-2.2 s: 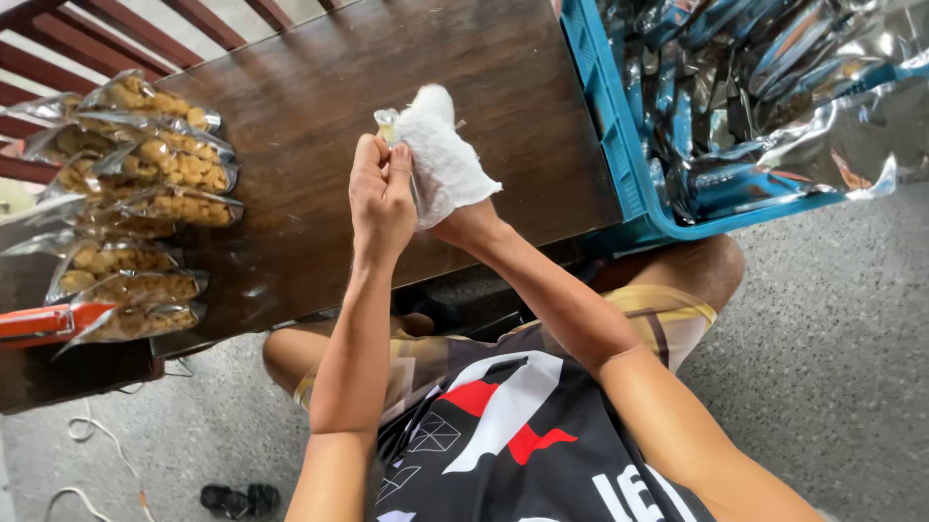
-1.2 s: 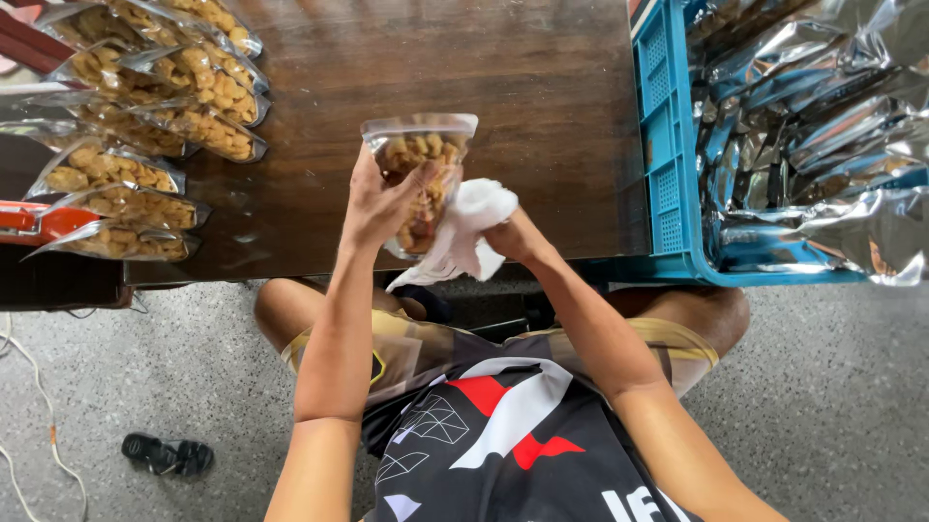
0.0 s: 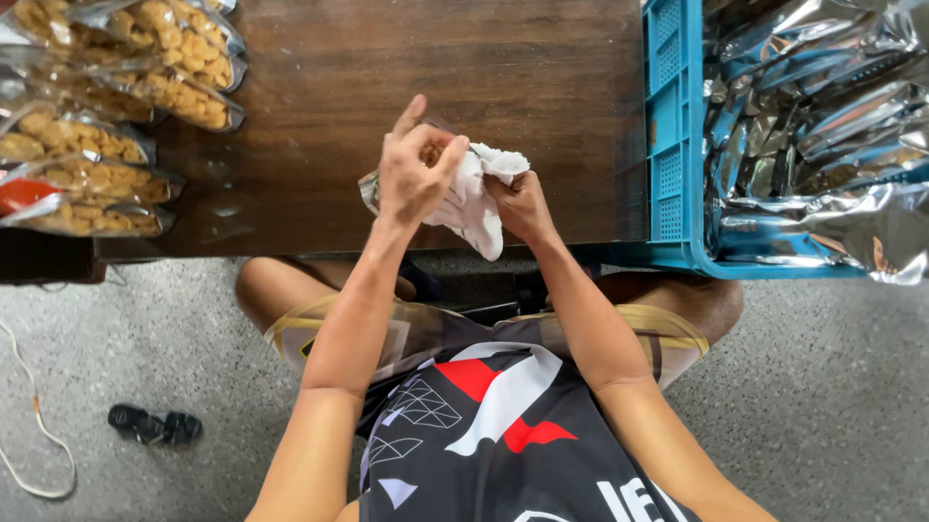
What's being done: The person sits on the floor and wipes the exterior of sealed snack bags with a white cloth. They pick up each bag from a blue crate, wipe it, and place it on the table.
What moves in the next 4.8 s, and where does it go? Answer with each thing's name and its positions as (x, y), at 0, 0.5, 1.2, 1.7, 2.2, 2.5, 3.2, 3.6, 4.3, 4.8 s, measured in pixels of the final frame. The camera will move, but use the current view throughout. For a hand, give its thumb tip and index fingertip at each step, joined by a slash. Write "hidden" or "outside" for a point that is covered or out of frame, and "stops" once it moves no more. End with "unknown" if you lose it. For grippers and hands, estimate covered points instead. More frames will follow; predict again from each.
white cloth: (475, 191) (474, 195) (484, 213) (470, 207) (374, 133) (391, 139) (732, 157) (762, 272) (779, 88) (525, 151)
clear and silver snack bag: (411, 171) (416, 167) (427, 181) (404, 179) (258, 167) (183, 122) (178, 117) stops
clear and silver snack bag: hidden hidden hidden hidden hidden hidden hidden hidden (719, 82) (489, 111)
left hand: (453, 145)/(444, 155) (449, 135)/(446, 138) (484, 160)/(469, 163) (452, 156)/(444, 156) (315, 159)/(244, 144) (241, 129)/(160, 125) (694, 84)/(706, 73) (845, 211)/(896, 237) (727, 87)/(700, 97) (472, 110)/(471, 130)
right hand: (485, 176)/(476, 174) (481, 182)/(474, 173) (492, 158)/(496, 176) (475, 161)/(470, 161) (381, 145)/(373, 137) (462, 105)/(440, 79) (780, 163)/(748, 131) (830, 258)/(806, 229) (681, 88)/(692, 49) (463, 145)/(470, 115)

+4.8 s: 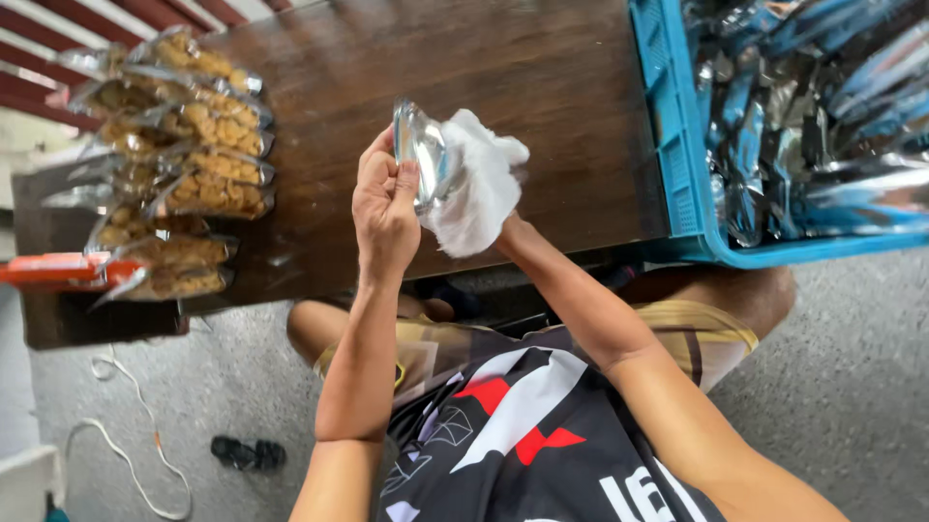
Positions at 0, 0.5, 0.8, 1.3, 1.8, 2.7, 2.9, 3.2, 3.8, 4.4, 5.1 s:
white cloth: (476, 181) (478, 180) (465, 235) (469, 195) (497, 200) (478, 211) (477, 218) (476, 218) (474, 202) (390, 213) (276, 208)
clear and silver snack bag: (425, 157) (399, 169) (384, 202) (396, 214) (402, 208) (407, 201) (409, 206) (406, 211) (385, 219) (314, 222) (197, 237)
left hand: (409, 160)/(412, 177) (383, 184)/(391, 196) (390, 197)/(387, 149) (423, 210)/(385, 193) (431, 204)/(409, 175) (429, 174)/(417, 179) (430, 180)/(424, 192) (431, 176)/(427, 190) (429, 181)/(422, 187) (366, 238)/(302, 207) (237, 226)/(191, 237)
right hand: (416, 188)/(420, 158) (422, 193)/(429, 165) (437, 238)/(432, 216) (413, 191)/(399, 175) (467, 200)/(464, 181) (442, 208)/(427, 182) (443, 212)/(435, 187) (454, 206)/(448, 200) (448, 184)/(448, 186) (349, 256)/(341, 229) (289, 186)/(295, 179)

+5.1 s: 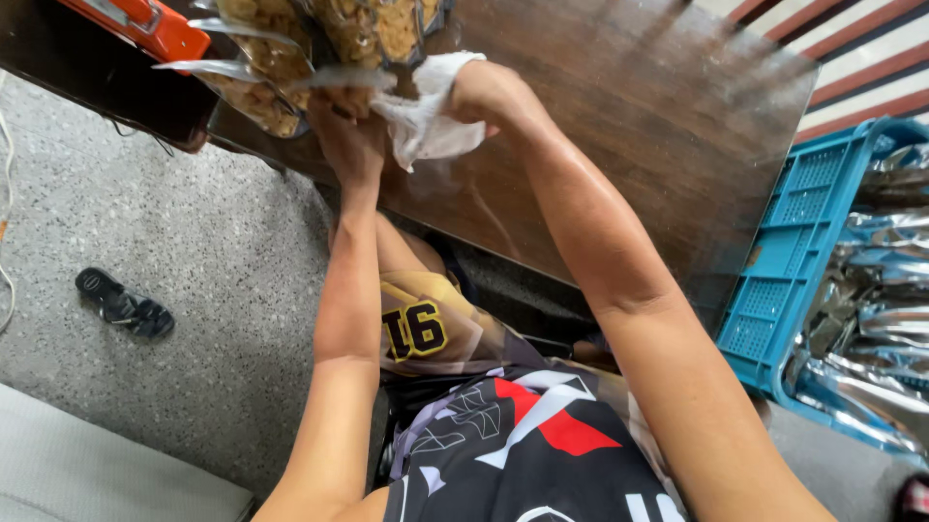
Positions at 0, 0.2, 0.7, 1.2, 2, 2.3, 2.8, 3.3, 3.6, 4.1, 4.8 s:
white cloth: (433, 113) (487, 127) (627, 178) (781, 267) (854, 262) (898, 253) (696, 156) (624, 151) (632, 161) (648, 232) (625, 170)
clear and silver snack bag: (345, 90) (339, 55) (336, 47) stops
clear and silver snack bag: hidden hidden hidden hidden outside outside (692, 128) (659, 145) (659, 138) (670, 199) (580, 227)
left hand: (380, 104)/(326, 83) (372, 83)/(316, 72) (632, 190)/(635, 162) (866, 198)/(826, 208) outside outside (697, 136)/(691, 137) (646, 165)/(661, 135) (659, 174)/(671, 131) (659, 191)/(651, 134) (609, 215)/(602, 179)
right hand: (466, 103)/(468, 99) (523, 110)/(525, 106) (647, 185)/(664, 138) (786, 256)/(779, 239) (842, 257)/(863, 243) (830, 251)/(878, 224) (649, 183)/(688, 135) (593, 186)/(641, 140) (601, 195)/(637, 150) (613, 244)/(628, 195) (629, 206)/(633, 188)

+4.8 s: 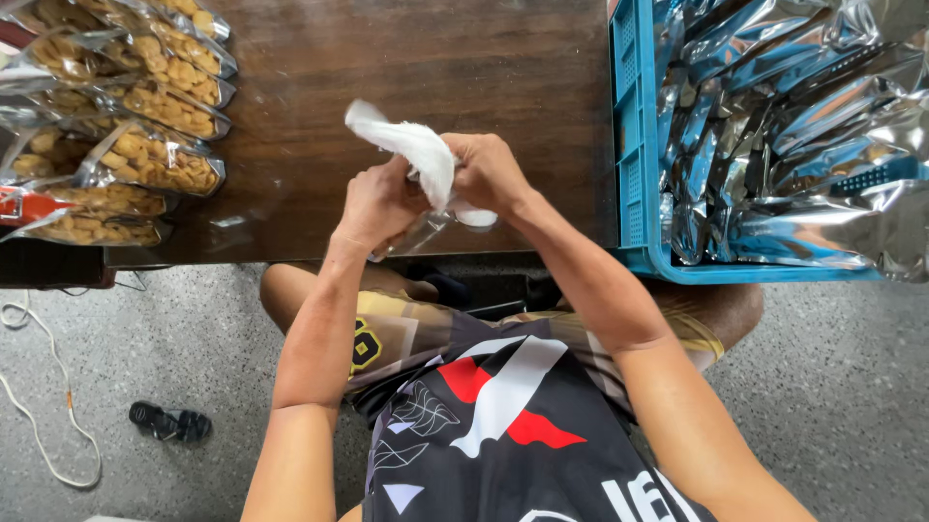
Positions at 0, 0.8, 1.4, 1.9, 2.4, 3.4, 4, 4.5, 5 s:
white cloth: (421, 152) (459, 176) (451, 193) (534, 162) (508, 192) (514, 185) (524, 185) (499, 178) (498, 163)
clear and silver snack bag: (417, 218) (395, 223) (374, 208) (404, 212) (434, 190) (428, 185) (423, 191) (413, 191) (411, 186)
left hand: (436, 197)/(418, 166) (439, 196)/(425, 167) (417, 173)/(390, 153) (438, 200)/(424, 182) (471, 189)/(456, 155) (472, 145)/(463, 154) (471, 131)/(464, 146) (471, 136)/(464, 145) (467, 145)/(461, 149)
right hand: (444, 182)/(439, 164) (459, 172)/(449, 157) (463, 197)/(456, 191) (571, 169)/(531, 156) (500, 184)/(502, 165) (524, 180)/(520, 180) (511, 187)/(517, 169) (511, 183)/(511, 176) (465, 197)/(476, 169)

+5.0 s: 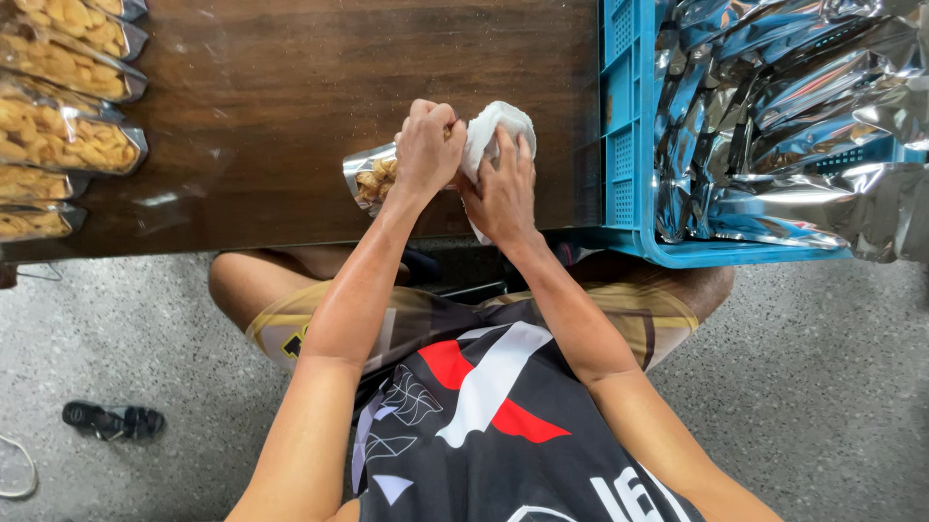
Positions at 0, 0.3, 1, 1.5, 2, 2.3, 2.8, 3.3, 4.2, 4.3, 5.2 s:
white cloth: (496, 145) (494, 153) (470, 137) (403, 94) (502, 122) (555, 103) (810, 164) (707, 141) (675, 87) (581, 87) (482, 115)
clear and silver snack bag: (399, 168) (400, 168) (379, 168) (127, 186) (91, 150) stops
clear and silver snack bag: hidden hidden hidden hidden hidden hidden hidden hidden (661, 61) (571, 50) (448, 121)
left hand: (462, 125)/(455, 129) (453, 122)/(448, 122) (408, 124)/(404, 122) (70, 193)/(84, 197) (33, 173)/(59, 149) (404, 92)/(401, 71) (769, 82)/(795, 84) unknown
right hand: (461, 182)/(473, 151) (481, 178)/(479, 149) (489, 153)/(467, 135) (463, 112)/(427, 85) (603, 102)/(533, 85) (595, 175)/(592, 152) (809, 161)/(803, 133) (736, 160)/(713, 151) (604, 130)/(634, 85) (516, 119)/(531, 82) (440, 165)/(465, 106)

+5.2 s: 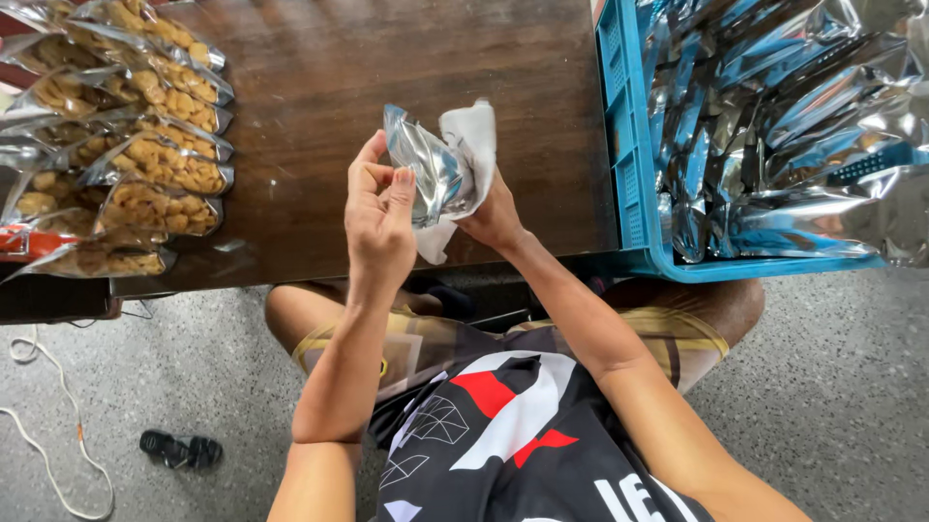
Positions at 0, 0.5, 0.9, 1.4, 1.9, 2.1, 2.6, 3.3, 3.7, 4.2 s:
white cloth: (467, 160) (454, 239) (424, 156) (474, 197) (474, 214) (464, 215) (463, 213) (470, 223) (463, 218) (369, 198)
clear and silver snack bag: (427, 170) (407, 180) (418, 211) (417, 213) (423, 226) (419, 217) (405, 208) (409, 224) (399, 224) (325, 208)
left hand: (404, 175)/(401, 160) (417, 180)/(396, 144) (436, 200)/(396, 164) (449, 206)/(408, 184) (433, 180)/(431, 175) (425, 166)/(419, 162) (437, 171)/(429, 180) (448, 187)/(438, 188) (430, 183)/(427, 185) (353, 223)/(288, 201)
right hand: (434, 206)/(450, 153) (462, 226)/(449, 213) (433, 175)/(428, 164) (464, 184)/(459, 183) (468, 197)/(464, 194) (458, 190)/(455, 190) (460, 199)/(453, 196) (469, 185)/(467, 191) (456, 185)/(457, 192) (364, 195)/(357, 188)

